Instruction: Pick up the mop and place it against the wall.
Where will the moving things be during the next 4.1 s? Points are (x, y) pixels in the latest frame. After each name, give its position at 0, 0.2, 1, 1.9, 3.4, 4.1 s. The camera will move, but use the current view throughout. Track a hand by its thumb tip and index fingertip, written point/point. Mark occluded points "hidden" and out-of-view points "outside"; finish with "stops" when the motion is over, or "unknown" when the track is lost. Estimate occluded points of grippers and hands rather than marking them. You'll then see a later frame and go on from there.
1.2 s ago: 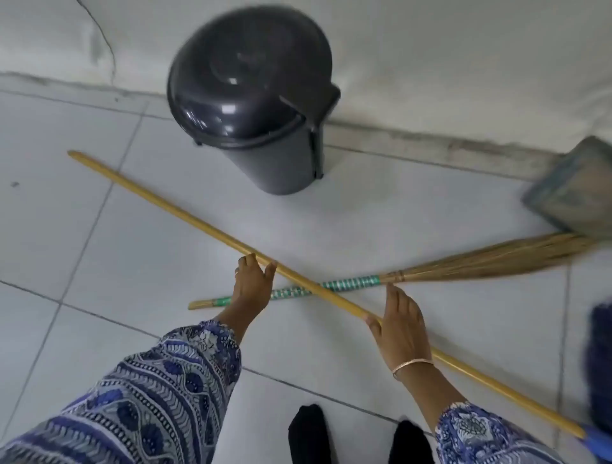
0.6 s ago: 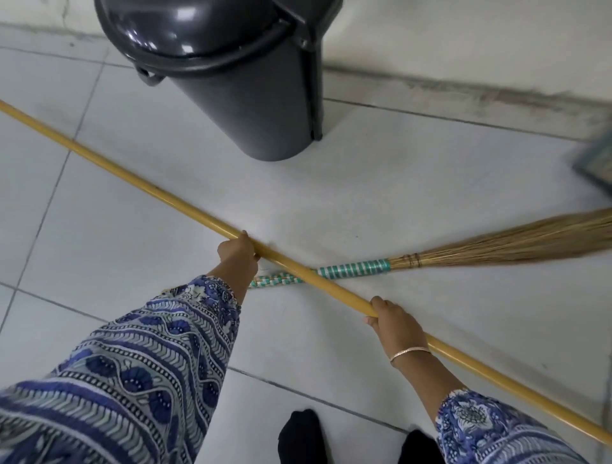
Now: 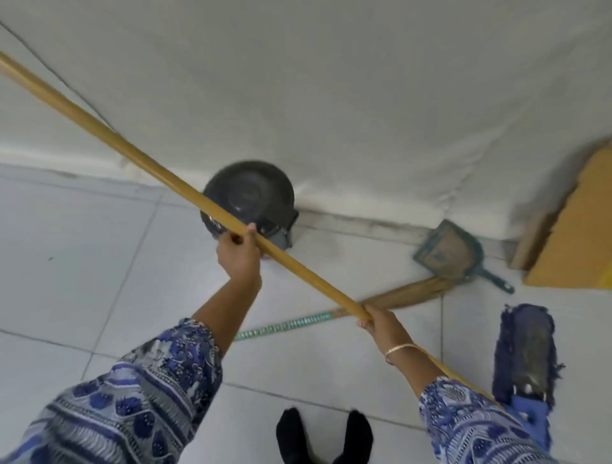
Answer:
blue flat mop with yellow handle: (335, 294) (417, 261) hidden hidden outside outside
left hand: (251, 223)/(251, 234) (311, 125)/(306, 145) unknown
right hand: (360, 320)/(357, 317) (445, 302)/(439, 293) unknown

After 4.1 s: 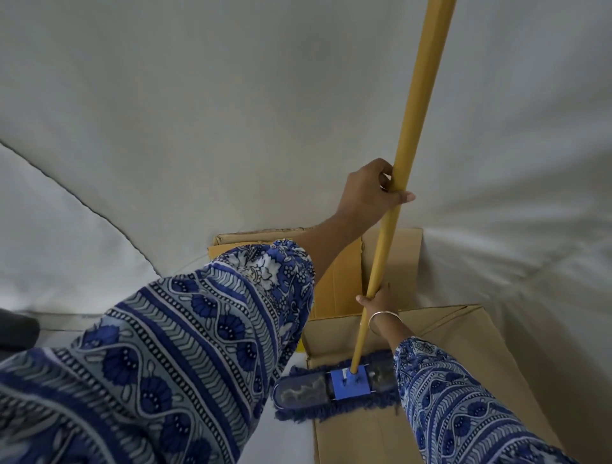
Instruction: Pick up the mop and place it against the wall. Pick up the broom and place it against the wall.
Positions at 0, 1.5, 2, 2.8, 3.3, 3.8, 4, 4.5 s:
blue flat mop with yellow handle: (377, 273) hidden hidden hidden hidden outside stops
straw broom with green striped handle: (35, 421) (35, 421) (35, 421) (28, 420) outside outside outside outside
left hand: (414, 195)/(394, 178) outside outside outside outside outside outside unknown
right hand: (356, 296)/(367, 296) outside outside (18, 428)/(19, 425) outside outside outside outside

